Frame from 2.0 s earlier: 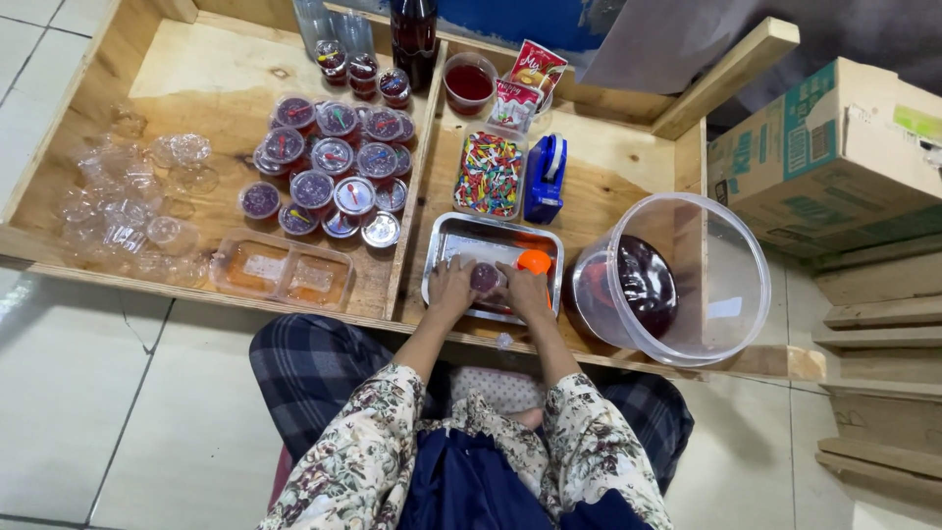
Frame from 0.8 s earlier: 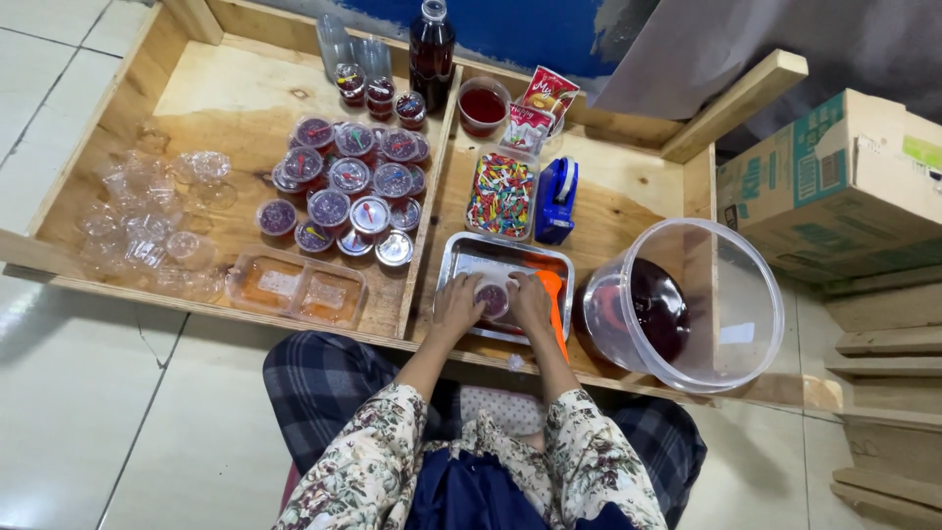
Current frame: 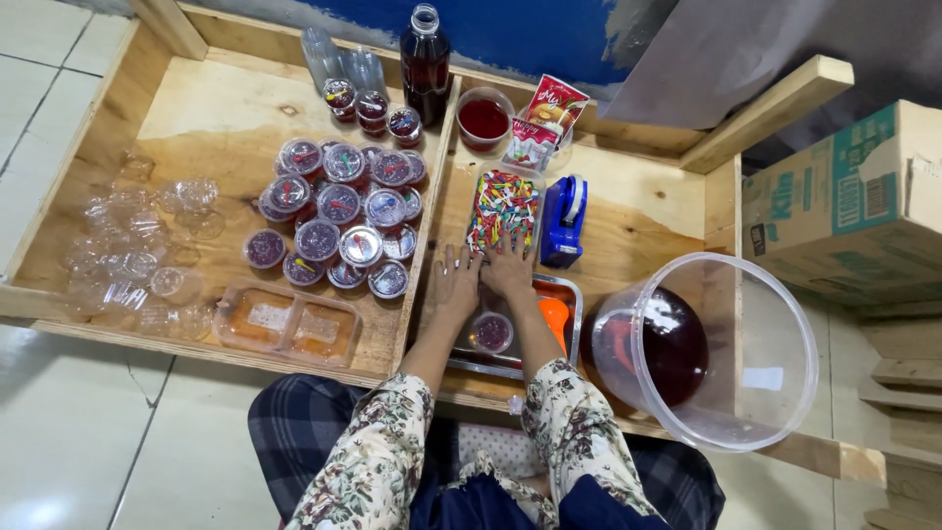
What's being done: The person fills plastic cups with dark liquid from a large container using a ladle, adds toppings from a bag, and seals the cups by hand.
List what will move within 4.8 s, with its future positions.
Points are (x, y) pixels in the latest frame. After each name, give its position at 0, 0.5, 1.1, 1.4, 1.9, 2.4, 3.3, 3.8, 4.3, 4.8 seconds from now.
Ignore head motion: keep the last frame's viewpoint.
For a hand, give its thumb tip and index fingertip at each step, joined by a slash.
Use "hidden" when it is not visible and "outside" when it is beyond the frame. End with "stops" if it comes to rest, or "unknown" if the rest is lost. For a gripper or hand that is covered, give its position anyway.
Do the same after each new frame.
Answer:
lidded plastic cup of dark liquid: (492, 331) (492, 331) (489, 336) (492, 336) (492, 333) (445, 316) (263, 265) (271, 224) stops
tiny blue plastic spoon: hidden hidden hidden hidden (493, 330) (446, 311) (265, 263) (272, 222) stops
left hand: (473, 288)/(480, 257) (469, 296)/(475, 262) (477, 329)/(482, 314) (477, 328)/(477, 312) (478, 327)/(479, 314) (437, 318)/(429, 297) (263, 274)/(249, 261) (269, 234)/(257, 219) (273, 224)/(262, 212) (269, 226)/(258, 214)
right hand: (478, 258)/(484, 250) (493, 253)/(494, 249) (484, 324)/(485, 319) (493, 322)/(495, 314) (504, 327)/(507, 324) (467, 306)/(468, 295) (278, 304)/(294, 269) (269, 266)/(296, 233) stops

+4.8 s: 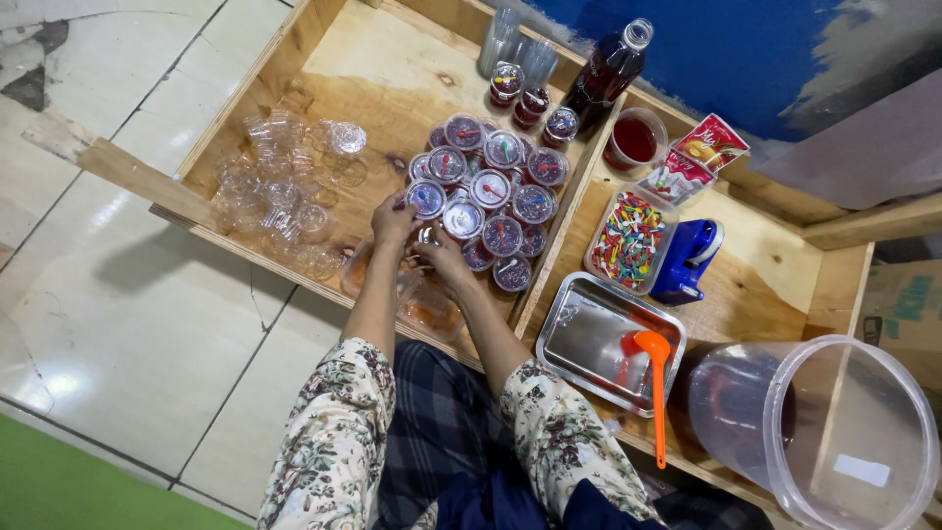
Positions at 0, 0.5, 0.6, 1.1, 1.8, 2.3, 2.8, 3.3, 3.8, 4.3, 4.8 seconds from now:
empty clear plastic cup: hidden hidden hidden hidden (305, 232) (316, 212) (312, 209) (309, 233) (338, 257) (467, 322) (514, 336)
stack of clear plastic cups: hidden hidden hidden hidden (275, 197) (274, 198) (275, 201) (259, 205) (290, 232) (427, 292) (470, 312)
left hand: (417, 207)/(406, 191) (406, 233)/(399, 221) (403, 250)/(399, 234) (357, 255)/(350, 233) (302, 218)/(261, 172) (286, 208)/(273, 186) (292, 223)/(266, 190) (279, 217)/(242, 191) (312, 243)/(266, 220) (450, 306)/(413, 281) (487, 340)/(461, 305)
right hand: (411, 244)/(433, 221) (450, 299)/(451, 286) (457, 306)/(460, 285) (438, 293)/(441, 271) (302, 257)/(311, 202) (297, 271)/(305, 211) (297, 271)/(292, 205) (309, 257)/(300, 223) (336, 277)/(324, 234) (453, 344)/(468, 287) (490, 356)/(523, 303)

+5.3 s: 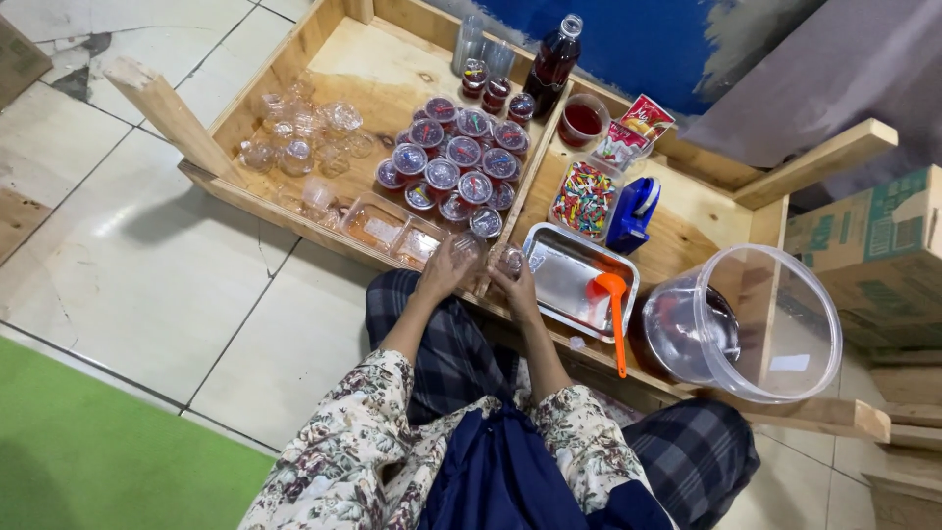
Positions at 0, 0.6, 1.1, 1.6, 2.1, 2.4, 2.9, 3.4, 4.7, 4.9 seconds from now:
orange plastic ladle: (615, 305) (615, 305) (615, 305) (615, 305) (615, 305) (615, 305) (615, 305) (615, 305) (748, 317) (696, 343)
empty clear plastic cup: (509, 262) (533, 270) (601, 314) (609, 310) (597, 316) (593, 319) (592, 321) (588, 318) (567, 290) (568, 291)
left hand: (473, 256)/(457, 239) (446, 250)/(444, 239) (590, 312)/(580, 302) (600, 320)/(589, 282) (598, 327)/(601, 309) (596, 340)/(606, 301) (600, 340)/(600, 308) (600, 333)/(589, 300) (577, 306)/(558, 272) (578, 307)/(559, 271)
right hand: (479, 266)/(511, 239) (518, 273)/(529, 262) (584, 321)/(621, 291) (620, 326)/(631, 298) (605, 318)/(608, 300) (588, 324)/(593, 307) (594, 319)/(595, 308) (591, 311)/(593, 304) (768, 364)/(767, 350) (709, 351)/(701, 343)

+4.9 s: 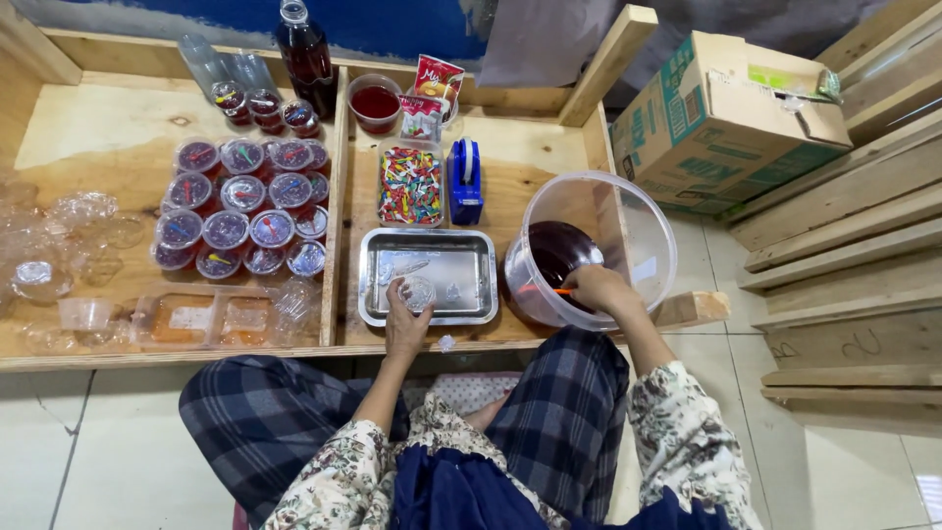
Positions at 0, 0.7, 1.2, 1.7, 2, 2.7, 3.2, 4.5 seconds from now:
orange plastic ladle: (559, 290) (559, 242) (573, 284) (552, 260) (547, 271) (585, 283) (557, 266) (576, 254)
right hand: (570, 294)/(563, 287) (575, 252)/(575, 254) (588, 272)/(585, 270) (569, 267)/(563, 262) (561, 266)/(553, 265) (590, 250)/(586, 258) (579, 259)/(573, 257) (596, 252)/(594, 250)

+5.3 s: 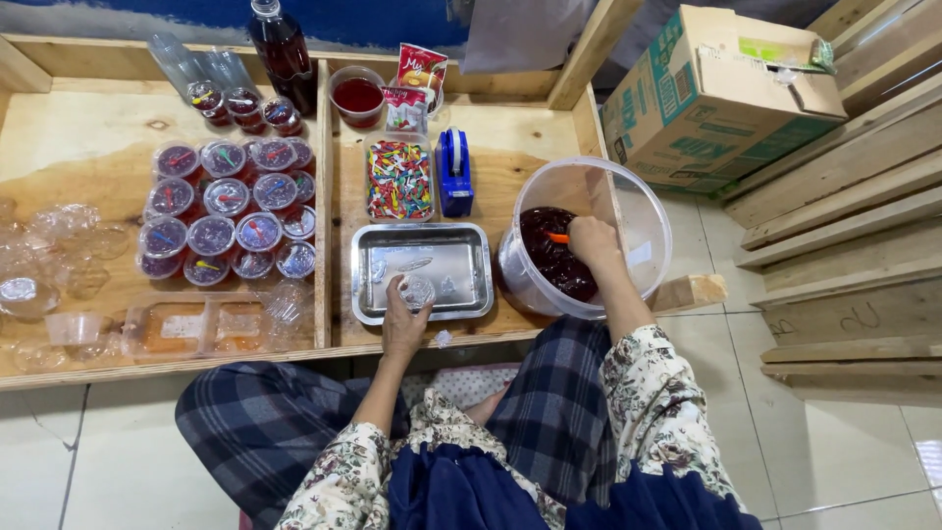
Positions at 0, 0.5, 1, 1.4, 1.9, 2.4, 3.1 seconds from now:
orange plastic ladle: (558, 238) (547, 261) (575, 243) (562, 273) (576, 264) (557, 253) (561, 227)
right hand: (578, 238)/(574, 239) (563, 260)/(555, 255) (594, 242)/(593, 244) (572, 266)/(572, 265) (596, 254)/(594, 257) (566, 252)/(565, 250) (589, 237)/(585, 234)

